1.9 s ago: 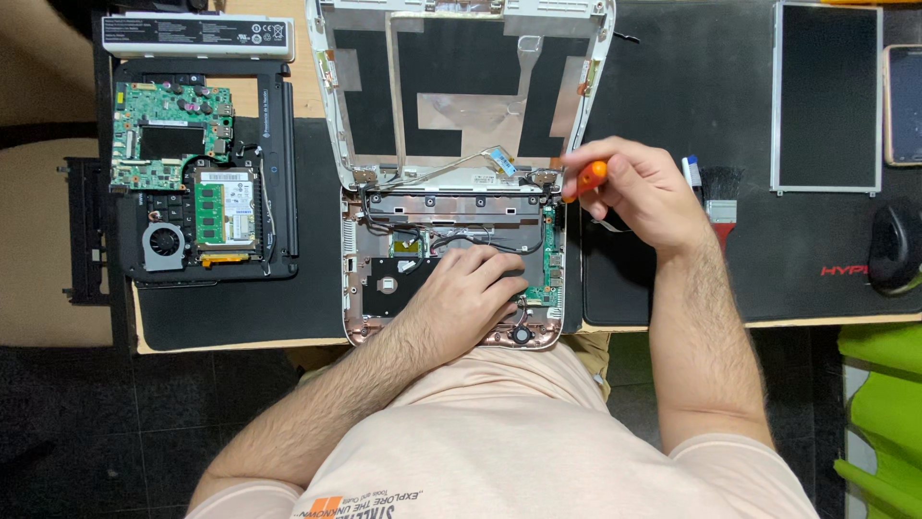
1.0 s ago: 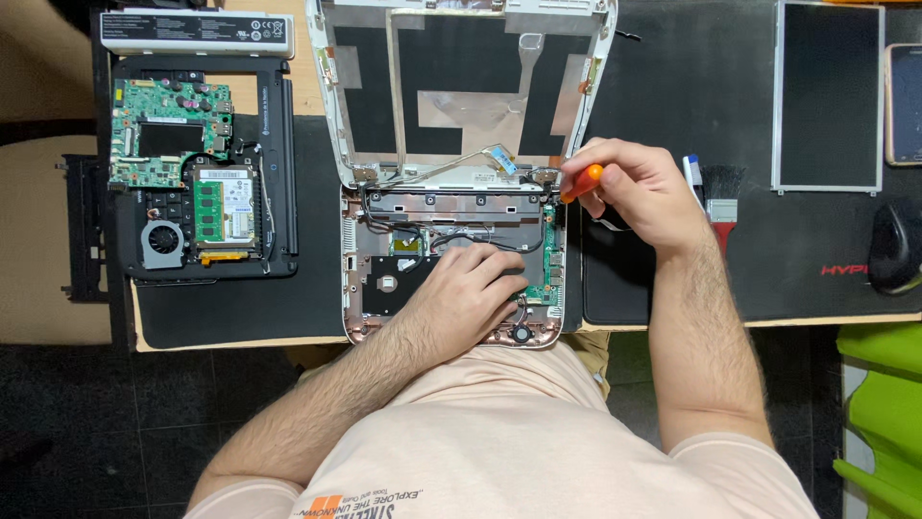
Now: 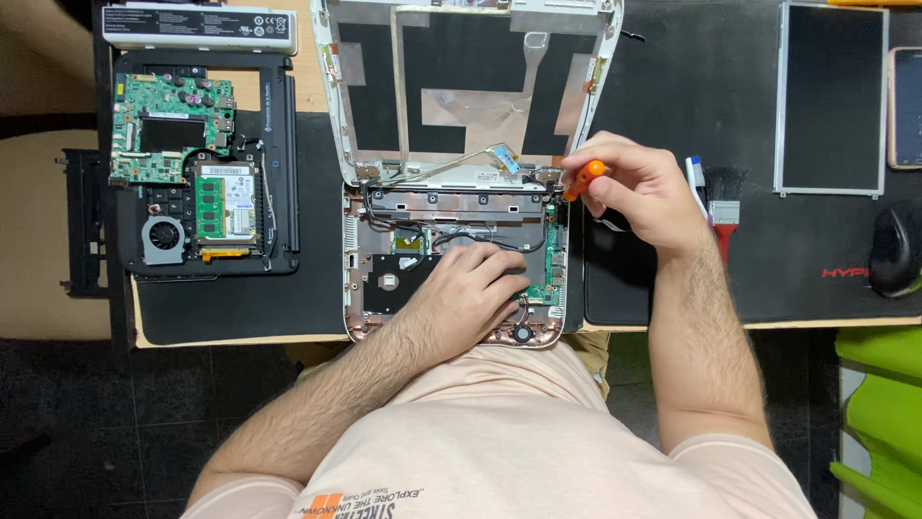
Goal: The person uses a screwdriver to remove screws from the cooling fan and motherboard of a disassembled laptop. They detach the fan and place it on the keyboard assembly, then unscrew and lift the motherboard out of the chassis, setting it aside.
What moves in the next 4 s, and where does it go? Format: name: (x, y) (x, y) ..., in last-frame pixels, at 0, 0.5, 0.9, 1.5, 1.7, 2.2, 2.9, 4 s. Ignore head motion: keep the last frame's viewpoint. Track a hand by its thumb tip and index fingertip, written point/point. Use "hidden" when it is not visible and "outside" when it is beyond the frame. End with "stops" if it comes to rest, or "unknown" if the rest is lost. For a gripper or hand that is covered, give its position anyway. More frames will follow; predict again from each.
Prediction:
orange-red handled screwdriver: (583, 179) (591, 177) (611, 222) (587, 297) (583, 313) hidden hidden hidden
left hand: (518, 297)/(524, 280) (518, 300)/(523, 281) (520, 303)/(518, 282) (518, 301)/(514, 283) (514, 301)/(508, 288) (516, 297)/(512, 295) stops
right hand: (586, 184)/(567, 165) (601, 170)/(576, 163) (627, 219)/(610, 201) (589, 293)/(595, 285) (557, 315)/(583, 310) (547, 301)/(546, 297) stops

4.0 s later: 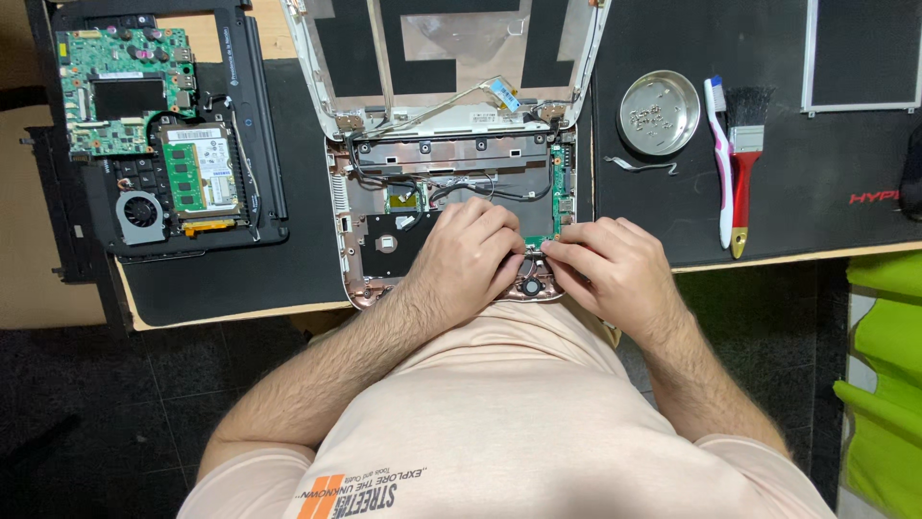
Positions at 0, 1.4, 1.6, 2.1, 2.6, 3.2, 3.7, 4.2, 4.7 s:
left hand: (522, 253)/(513, 252) (523, 250)/(515, 250) (524, 251)/(516, 251) (528, 249)/(518, 251) (514, 258)/(506, 257) (511, 260)/(504, 252) (527, 245)/(526, 245) stops

